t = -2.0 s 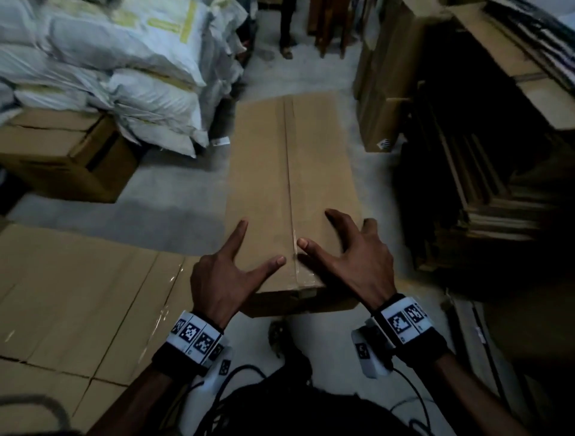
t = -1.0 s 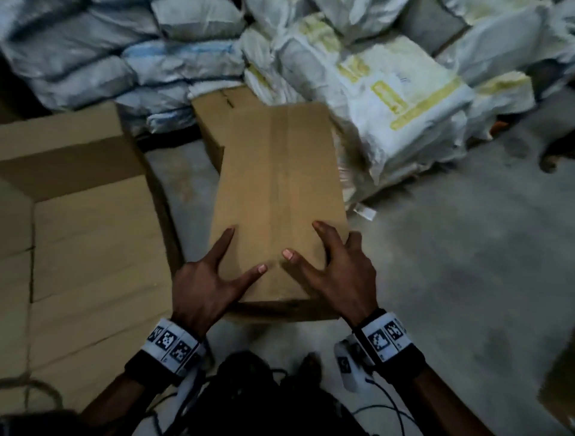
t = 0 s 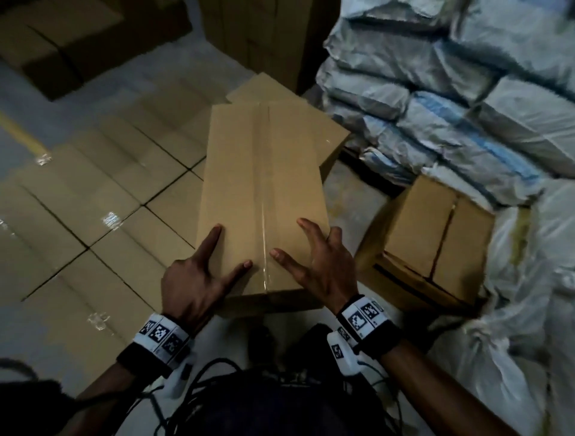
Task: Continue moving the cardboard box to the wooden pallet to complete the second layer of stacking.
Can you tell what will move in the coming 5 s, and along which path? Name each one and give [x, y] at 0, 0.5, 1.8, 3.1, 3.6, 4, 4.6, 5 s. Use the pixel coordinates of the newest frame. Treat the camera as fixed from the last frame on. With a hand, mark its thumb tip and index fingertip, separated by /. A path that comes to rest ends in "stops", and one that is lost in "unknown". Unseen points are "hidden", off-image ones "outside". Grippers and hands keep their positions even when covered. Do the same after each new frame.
taped brown cardboard box: [263, 198] [268, 126] [265, 155] [276, 164] [281, 165] [275, 161] stops
left hand: [247, 261]/[215, 221] [280, 185]/[236, 174] [276, 186]/[250, 184] [290, 201]/[263, 189] [285, 209]/[266, 189] [283, 210]/[266, 191] [276, 183]/[239, 185] [275, 183]/[239, 185]
right hand: [277, 249]/[302, 217] [294, 171]/[292, 152] [284, 174]/[282, 158] [320, 175]/[304, 160] [321, 177]/[305, 155] [327, 174]/[315, 149] [323, 174]/[306, 153] [320, 172]/[306, 153]

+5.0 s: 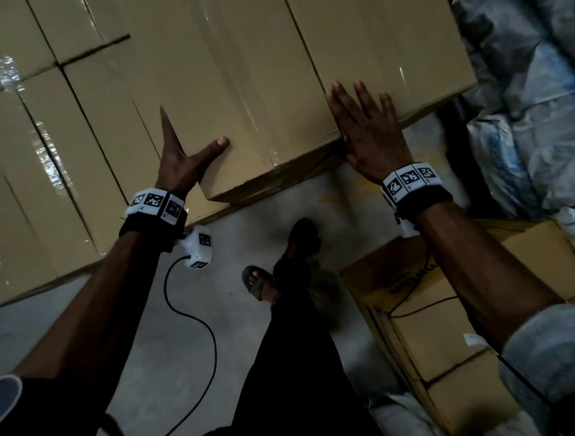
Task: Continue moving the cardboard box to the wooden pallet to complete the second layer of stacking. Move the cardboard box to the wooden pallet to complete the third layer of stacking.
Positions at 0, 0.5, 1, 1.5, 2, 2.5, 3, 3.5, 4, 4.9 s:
taped brown cardboard box: [234, 81] [234, 75] [224, 72] [220, 69] [218, 69] [225, 61] stops
left hand: [225, 138]/[162, 108] [300, 167]/[284, 118] [349, 142]/[349, 90] [354, 139]/[351, 87] [349, 138]/[343, 87] [344, 126]/[325, 103] outside outside unknown
right hand: [349, 146]/[336, 92] [417, 101]/[447, 96] [390, 140]/[360, 146] [363, 143]/[351, 148] [369, 143]/[344, 144] [401, 130]/[397, 129] outside/[3, 41] outside outside unknown

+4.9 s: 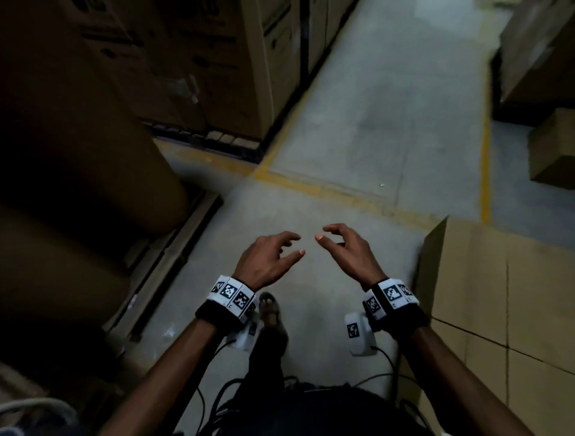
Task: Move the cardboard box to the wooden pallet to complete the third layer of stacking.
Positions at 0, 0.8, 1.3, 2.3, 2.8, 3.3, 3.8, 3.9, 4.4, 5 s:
left hand: [306, 251]/[300, 237] [406, 87]/[407, 88] [520, 39]/[521, 42] outside outside outside outside outside outside outside
right hand: [317, 235]/[322, 229] [415, 90]/[419, 95] [532, 39]/[534, 47] outside outside outside outside outside outside outside

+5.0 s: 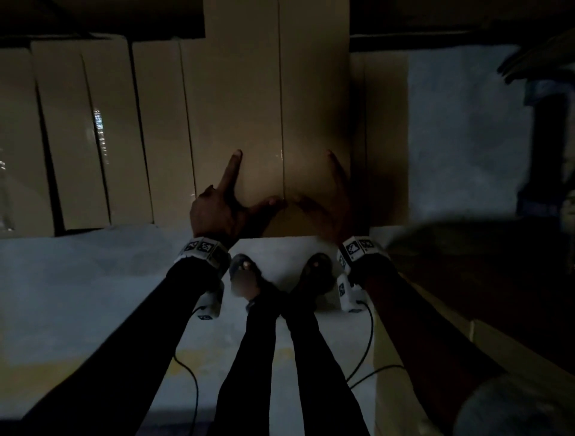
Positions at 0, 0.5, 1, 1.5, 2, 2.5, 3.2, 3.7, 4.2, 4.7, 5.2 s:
taped brown cardboard box: [279, 108] [272, 22] hidden hidden hidden hidden hidden hidden hidden hidden hidden
left hand: [278, 196]/[236, 149] [296, 196]/[164, 77] unknown
right hand: [296, 194]/[329, 152] [352, 211]/[448, 45] unknown

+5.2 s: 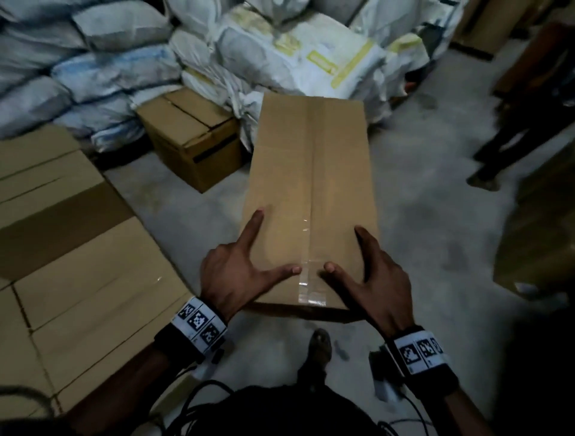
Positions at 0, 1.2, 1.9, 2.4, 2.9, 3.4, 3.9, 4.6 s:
taped brown cardboard box: [311, 200] [20, 160] outside [50, 291] [90, 278] [102, 276] [98, 277] [97, 277]
left hand: [300, 263]/[258, 205] [83, 81]/[24, 98] [27, 131]/outside [58, 200]/[44, 229] [85, 211]/[74, 235] [94, 213]/[84, 236] [101, 215]/[92, 236] [99, 221]/[94, 243]
right hand: [330, 265]/[360, 226] [89, 69]/[69, 61] [18, 130]/outside [54, 189]/[30, 193] [79, 196]/[58, 198] [90, 199]/[70, 201] [100, 199]/[80, 200] [119, 188]/[80, 187]

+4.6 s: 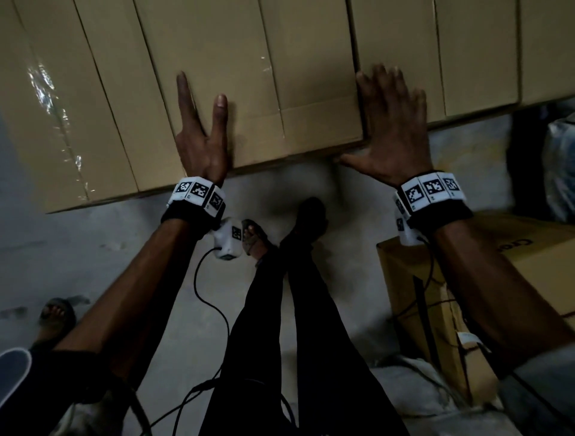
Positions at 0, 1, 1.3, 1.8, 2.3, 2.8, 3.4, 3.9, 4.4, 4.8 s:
taped brown cardboard box: [270, 65] [267, 49] [267, 39] [269, 10] stops
left hand: [216, 98]/[177, 74] [221, 106]/[189, 92] [217, 106]/[187, 94] [220, 134]/[197, 121] unknown
right hand: [339, 158]/[367, 73] [356, 154]/[361, 79] [354, 154]/[363, 78] [278, 157]/[297, 100] outside unknown

